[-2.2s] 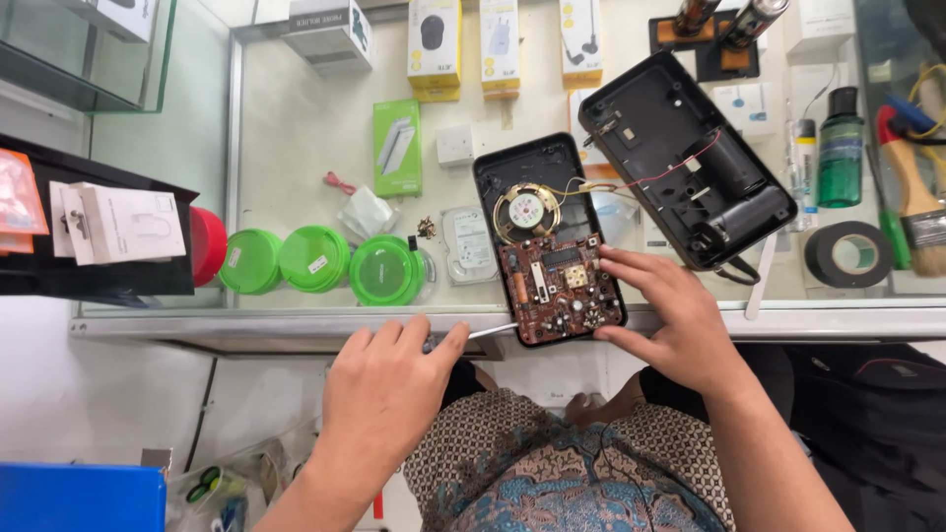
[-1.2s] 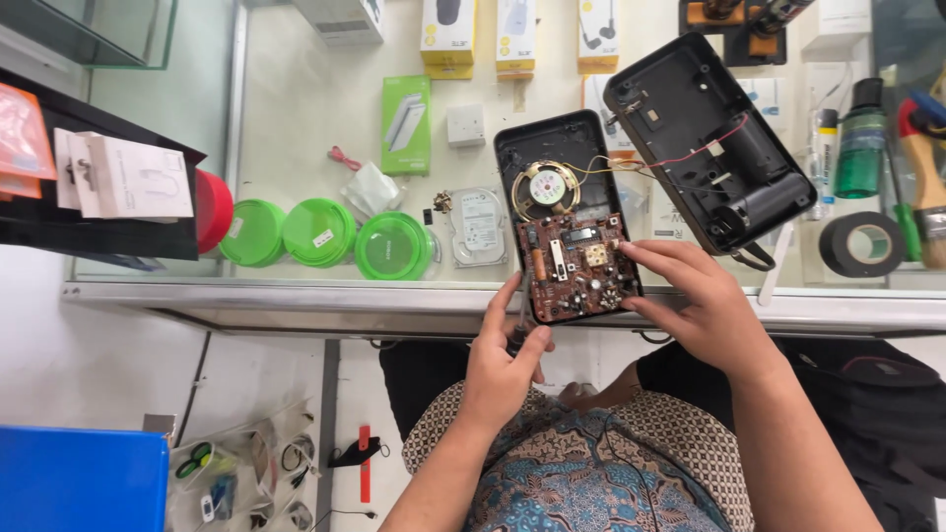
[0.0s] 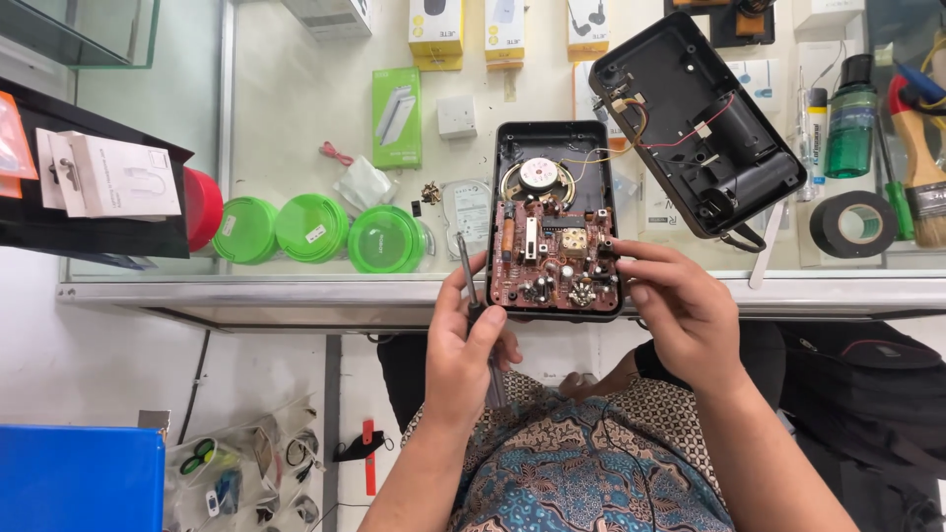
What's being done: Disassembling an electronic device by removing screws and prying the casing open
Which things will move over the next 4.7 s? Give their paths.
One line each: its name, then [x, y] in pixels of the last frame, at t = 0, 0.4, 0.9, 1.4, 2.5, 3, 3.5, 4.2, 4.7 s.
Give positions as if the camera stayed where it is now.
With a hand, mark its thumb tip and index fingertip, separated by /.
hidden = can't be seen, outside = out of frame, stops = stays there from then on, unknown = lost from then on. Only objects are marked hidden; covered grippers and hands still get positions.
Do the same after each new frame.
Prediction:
black radio front half with circuit board: [554, 222] [550, 228] [595, 192] [596, 141] [553, 231] [552, 233] [558, 216] [556, 192] [558, 189]
gray-handled screwdriver: [479, 318] [473, 322] [486, 246] [484, 189] [504, 345] [504, 345] [492, 341] [492, 299] [503, 277]
left hand: [495, 310]/[481, 260] [488, 309]/[479, 261] [512, 232]/[519, 181] [516, 170]/[474, 132] [512, 324]/[511, 314] [516, 330]/[511, 317] [517, 313]/[506, 299] [508, 294]/[487, 235] [517, 293]/[499, 205]
right hand: [635, 285]/[620, 266] [623, 309]/[620, 274] [658, 234]/[685, 178] [652, 168]/[686, 113] [587, 343]/[626, 324] [588, 344]/[615, 329] [596, 327]/[612, 315] [603, 298]/[603, 284] [608, 295]/[599, 291]

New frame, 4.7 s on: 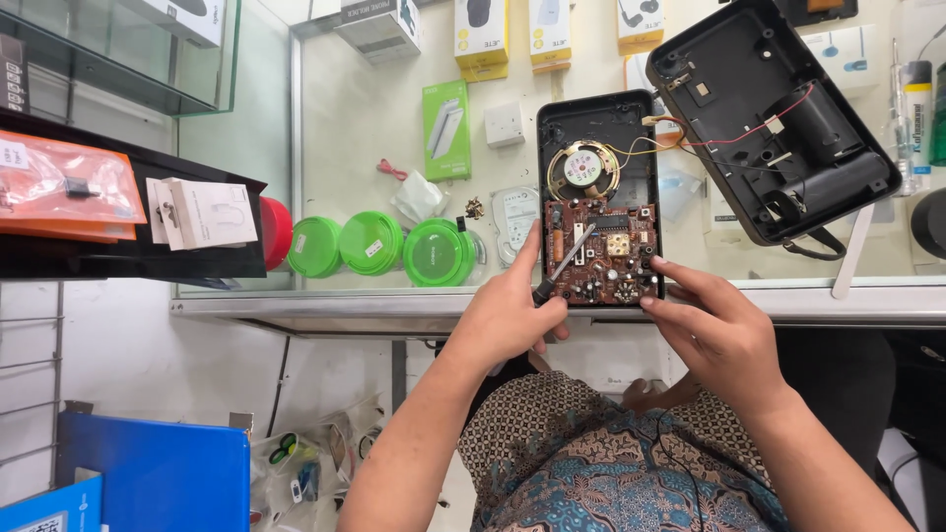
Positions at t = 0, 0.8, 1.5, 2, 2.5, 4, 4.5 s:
gray-handled screwdriver: [542, 293] [539, 293] [581, 319] [614, 340] [615, 342] [606, 345] [607, 347]
left hand: [555, 310]/[539, 220] [562, 308]/[539, 217] [593, 316]/[608, 302] [584, 316]/[607, 299] [592, 315]/[603, 305] [583, 319]/[599, 305] [583, 320]/[599, 305]
right hand: [657, 309]/[647, 305] [657, 310]/[650, 304] [647, 306]/[665, 273] [647, 308]/[663, 278] [647, 307]/[663, 275] [618, 310]/[620, 229] [624, 305]/[618, 224]

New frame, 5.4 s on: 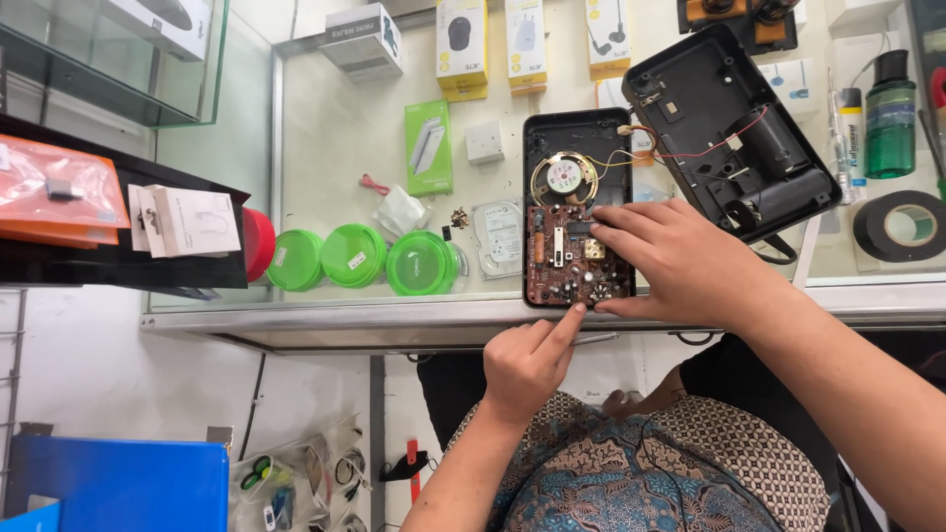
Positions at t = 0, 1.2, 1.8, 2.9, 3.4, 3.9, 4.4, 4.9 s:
gray-handled screwdriver: [584, 341] [492, 328] [504, 320] [523, 327] [524, 328] [526, 344] [528, 346] [534, 347]
left hand: [567, 324]/[581, 304] [508, 296]/[493, 274] [508, 280]/[518, 289] [544, 305]/[548, 286] [527, 307]/[538, 297] [533, 317]/[533, 295] [535, 319]/[531, 305] [531, 319]/[526, 305]
right hand: [601, 303]/[595, 233] [606, 290]/[603, 211] [607, 290]/[602, 205] [571, 325]/[598, 222] [566, 325]/[593, 226] [562, 325]/[588, 229] stops

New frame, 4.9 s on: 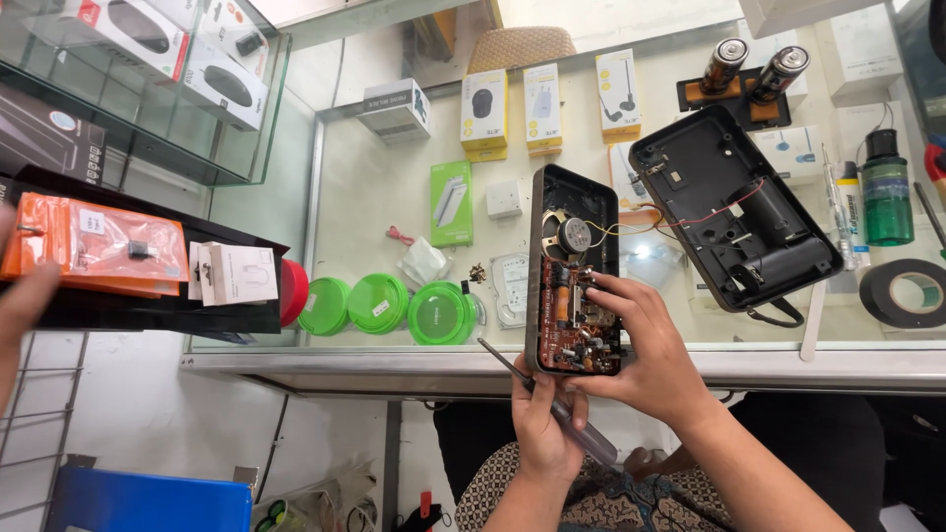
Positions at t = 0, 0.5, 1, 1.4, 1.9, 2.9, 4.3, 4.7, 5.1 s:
left hand: [543, 371]/[539, 358] [545, 372]/[541, 362] [544, 371]/[542, 362] [544, 371]/[545, 363] [540, 368]/[547, 359] [545, 374]/[543, 362] [542, 366]/[546, 358] [531, 361]/[548, 358] [524, 367]/[539, 349]

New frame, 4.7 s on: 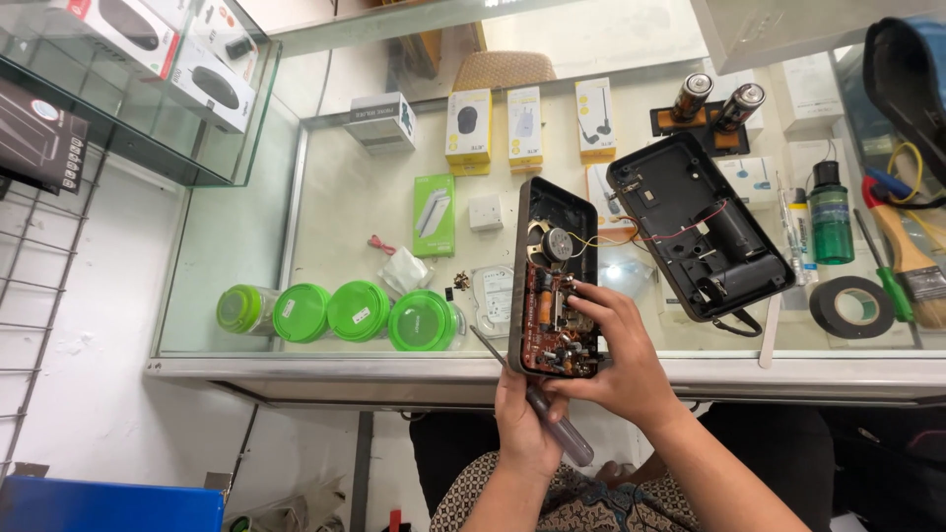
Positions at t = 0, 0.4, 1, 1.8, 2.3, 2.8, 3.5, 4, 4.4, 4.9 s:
black radio front half with circuit board: [556, 278] [553, 282] [554, 286] [560, 296] [599, 301] [604, 266] [614, 262] [613, 269] [594, 269] [557, 277]
gray-handled screwdriver: [529, 393] [524, 398] [516, 403] [523, 414] [532, 413] [605, 396] [612, 389] [609, 379] [594, 391] [562, 445]
left hand: [513, 363]/[529, 361] [507, 368]/[521, 352] [507, 365]/[515, 358] [532, 385]/[517, 359] [554, 385]/[563, 369] [638, 370]/[626, 348] [650, 371]/[628, 351] [654, 368]/[632, 348] [631, 373]/[617, 357] [582, 429]/[548, 372]
right hand: [546, 386]/[571, 300] [543, 389]/[568, 306] [545, 390]/[570, 311] [554, 395]/[575, 317] [649, 409]/[628, 307] [677, 387]/[649, 295] [690, 377]/[672, 307] [662, 381]/[646, 289] [650, 383]/[640, 292] [544, 382]/[561, 296]

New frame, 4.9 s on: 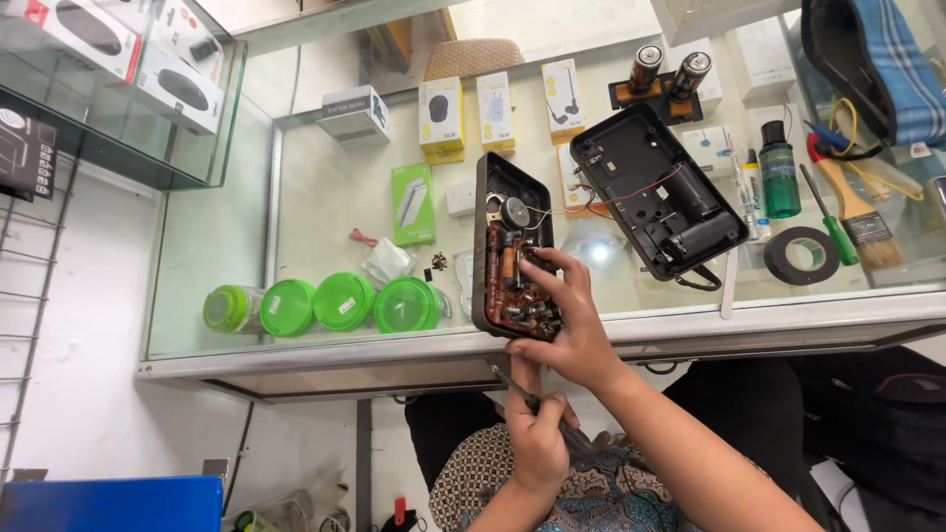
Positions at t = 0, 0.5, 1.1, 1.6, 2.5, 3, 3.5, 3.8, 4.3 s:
black radio front half with circuit board: [517, 247] [516, 250] [525, 248] [526, 246] [530, 244] [560, 230] [570, 221] stops
gray-handled screwdriver: [538, 408] [517, 406] [528, 399] [534, 400] [531, 395] [538, 346] [547, 334] stops
left hand: [556, 392]/[522, 342] [531, 389]/[519, 341] [536, 375]/[510, 334] [546, 380]/[524, 343] [540, 374]/[524, 343] [576, 332]/[559, 297] [588, 319]/[571, 293] stops
right hand: [511, 346]/[523, 264] [510, 341]/[521, 269] [517, 340]/[533, 264] [520, 340]/[533, 263] [525, 339]/[537, 264] [591, 326]/[588, 233] [606, 327]/[600, 233] [614, 317]/[600, 236] [608, 317]/[592, 241]

